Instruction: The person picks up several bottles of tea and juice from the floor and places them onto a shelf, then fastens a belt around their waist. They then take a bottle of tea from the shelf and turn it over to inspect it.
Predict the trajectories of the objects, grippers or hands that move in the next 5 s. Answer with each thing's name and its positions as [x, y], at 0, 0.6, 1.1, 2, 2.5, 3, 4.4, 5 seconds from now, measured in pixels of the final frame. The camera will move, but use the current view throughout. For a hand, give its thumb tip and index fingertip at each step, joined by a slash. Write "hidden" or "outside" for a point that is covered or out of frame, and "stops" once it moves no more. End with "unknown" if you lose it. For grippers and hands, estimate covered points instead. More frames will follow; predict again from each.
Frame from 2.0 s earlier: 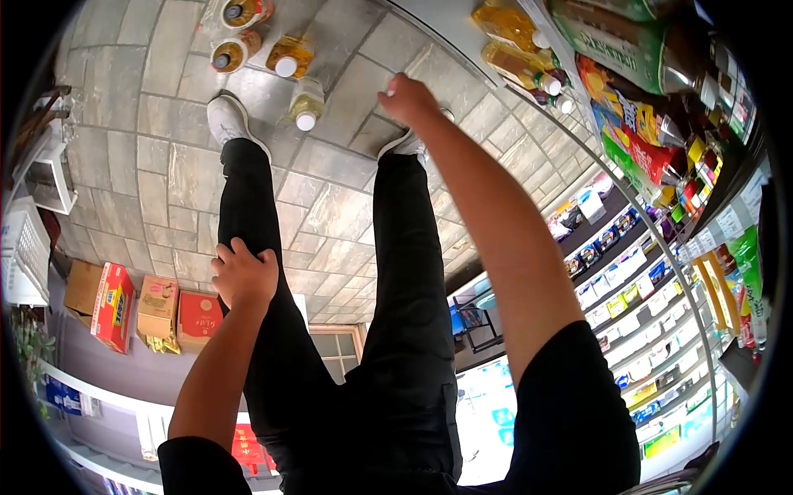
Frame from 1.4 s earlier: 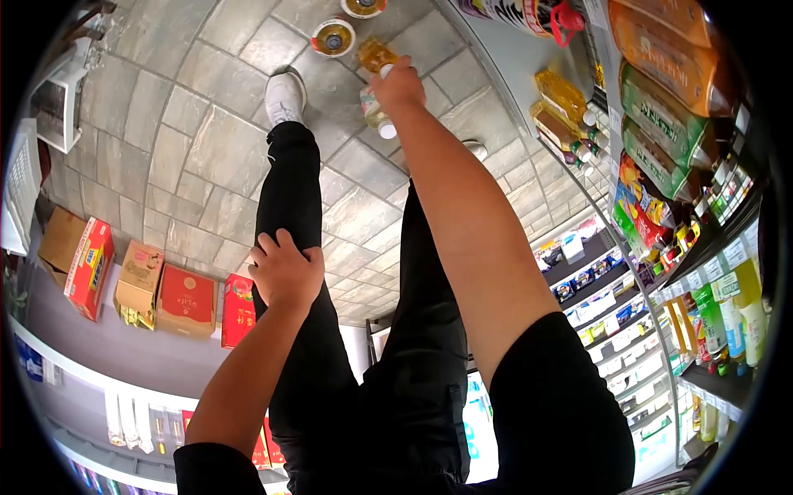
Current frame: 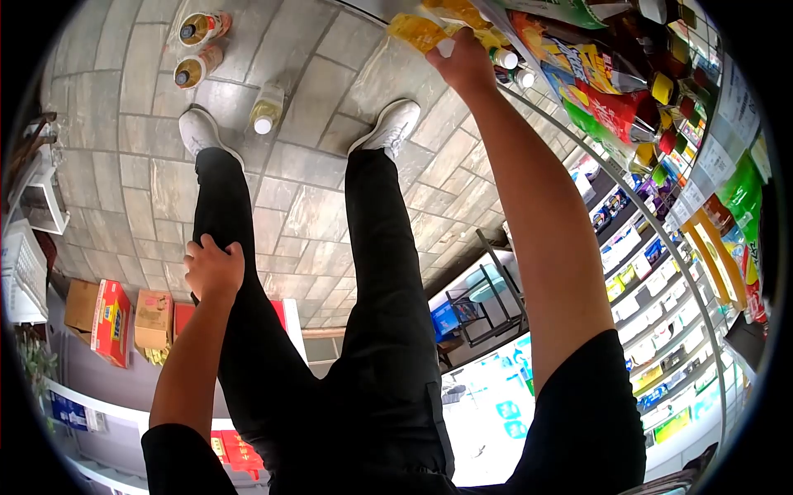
amber tea bottle with white cap: [419, 32] [443, 22] [442, 23] [435, 29] stops
pale drink bottle with white cap: [268, 109] [268, 109] [268, 109] [268, 109] [267, 104] [268, 101] [422, 3] [418, 8]
left hand: [226, 249]/[208, 248] [230, 247]/[210, 247] [233, 246]/[213, 244] [223, 248]/[206, 248] [207, 257]/[191, 255] [204, 261]/[190, 260] [228, 253]/[208, 251] [231, 253]/[210, 250]
right hand: [428, 52]/[457, 36] [449, 39]/[480, 28] [451, 30]/[480, 24] [355, 83]/[389, 72] [243, 129]/[278, 101] [249, 119]/[274, 99] [430, 5]/outside [422, 7]/outside

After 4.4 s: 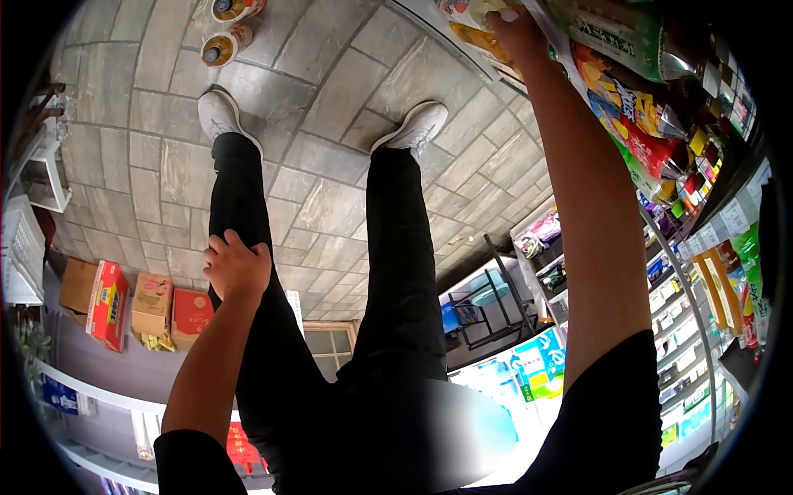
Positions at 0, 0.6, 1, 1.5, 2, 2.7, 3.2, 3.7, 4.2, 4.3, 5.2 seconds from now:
peach tea bottle with black cap: [224, 47] [224, 47] [224, 47] [224, 47] [224, 47] [224, 47] [224, 46] [233, 51] [348, 51] [376, 40] outside
left hand: [253, 249]/[231, 245] [256, 248]/[233, 244] [255, 247]/[233, 243] [255, 247]/[232, 243] [256, 247]/[233, 243] [239, 247]/[219, 244] [211, 248]/[194, 245] [209, 247]/[194, 245] [247, 249]/[226, 246] [251, 248]/[230, 244] [253, 241]/[232, 238]
right hand: [488, 15]/[516, 7] [479, 16]/[502, 0] [483, 21]/outside [482, 22]/[501, 2] [483, 21]/[502, 1] [402, 57]/[431, 52] [190, 71]/[218, 49] [211, 63]/[232, 49] [343, 61]/[367, 46] [377, 52]/[403, 40] outside

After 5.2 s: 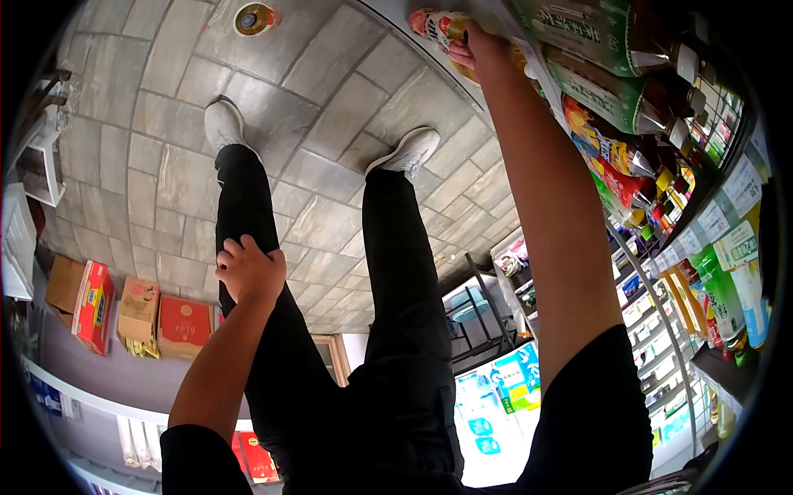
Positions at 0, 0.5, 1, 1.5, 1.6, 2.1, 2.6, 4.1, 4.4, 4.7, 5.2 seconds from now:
peach tea bottle with black cap: [255, 19] [255, 19] [255, 19] [255, 19] [255, 19] [254, 21] [329, 55] [406, 10] [404, 9] [409, 8] [430, 10]
right hand: [464, 23]/[467, 38] [463, 25]/[466, 42] [465, 23]/[464, 39] [342, 53]/[364, 56] [296, 47]/[320, 36] [239, 31]/[256, 15] [344, 49]/[355, 57] outside/[442, 1] outside/[429, 1] outside [441, 283]/[457, 265]

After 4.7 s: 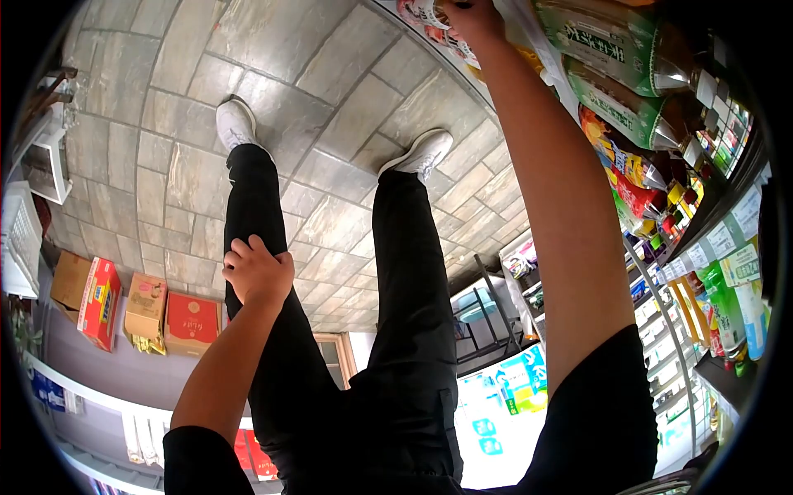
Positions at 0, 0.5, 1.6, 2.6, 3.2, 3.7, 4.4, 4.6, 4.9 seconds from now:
peach tea bottle with black cap: [428, 11] [445, 13] stops
left hand: [277, 257]/[253, 249] [243, 304]/[226, 290] outside outside outside outside outside outside outside
right hand: outside/[470, 2] [459, 290]/[474, 272] [462, 430]/[445, 425] outside outside outside outside outside outside

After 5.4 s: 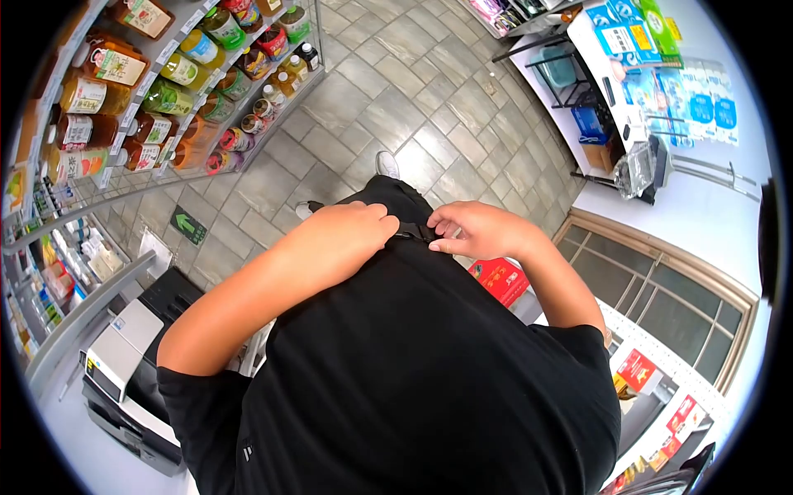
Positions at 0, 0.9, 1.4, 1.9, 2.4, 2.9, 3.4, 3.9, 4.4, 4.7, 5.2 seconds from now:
left hand: [382, 248]/[379, 237] [357, 284]/[358, 275] [332, 296]/[328, 287] [270, 287]/[267, 277] [292, 283]/[288, 278] [297, 283]/[299, 293] [305, 286]/[305, 302] [305, 321]/[303, 320] [320, 329]/[316, 333] [326, 325]/[323, 329] [329, 325]/[327, 331]
right hand: [435, 248]/[437, 228] [394, 270]/[412, 260] [388, 260]/[408, 258] [390, 218]/[394, 215] [401, 178]/[412, 194] [406, 184]/[413, 181] [418, 170]/[427, 173] [467, 244]/[456, 248] [462, 257]/[456, 255] stops

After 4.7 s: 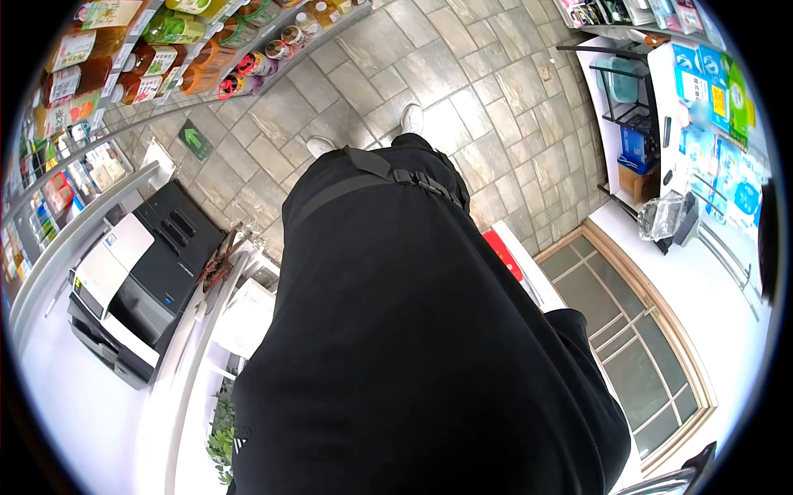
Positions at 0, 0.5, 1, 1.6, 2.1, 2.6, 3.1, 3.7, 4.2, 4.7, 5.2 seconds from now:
left hand: [299, 296]/[297, 296] [302, 298]/[300, 300] [305, 303]/[302, 306] [307, 311]/[304, 316] [310, 314]/[310, 319] [294, 318]/[295, 322] [269, 363]/[272, 362] [276, 359]/[279, 353] [268, 352]/[273, 342] [213, 227]/[211, 218] [258, 223]/[263, 228]
right hand: [454, 259]/[452, 253] [454, 256]/[452, 252] [456, 260]/[457, 258] [459, 201]/[456, 196] [338, 148]/[338, 136] [304, 256]/[308, 235] [292, 271]/[294, 265] [267, 228]/[271, 209] [383, 106]/[399, 100] [402, 198]/[412, 204] [401, 183]/[408, 189]

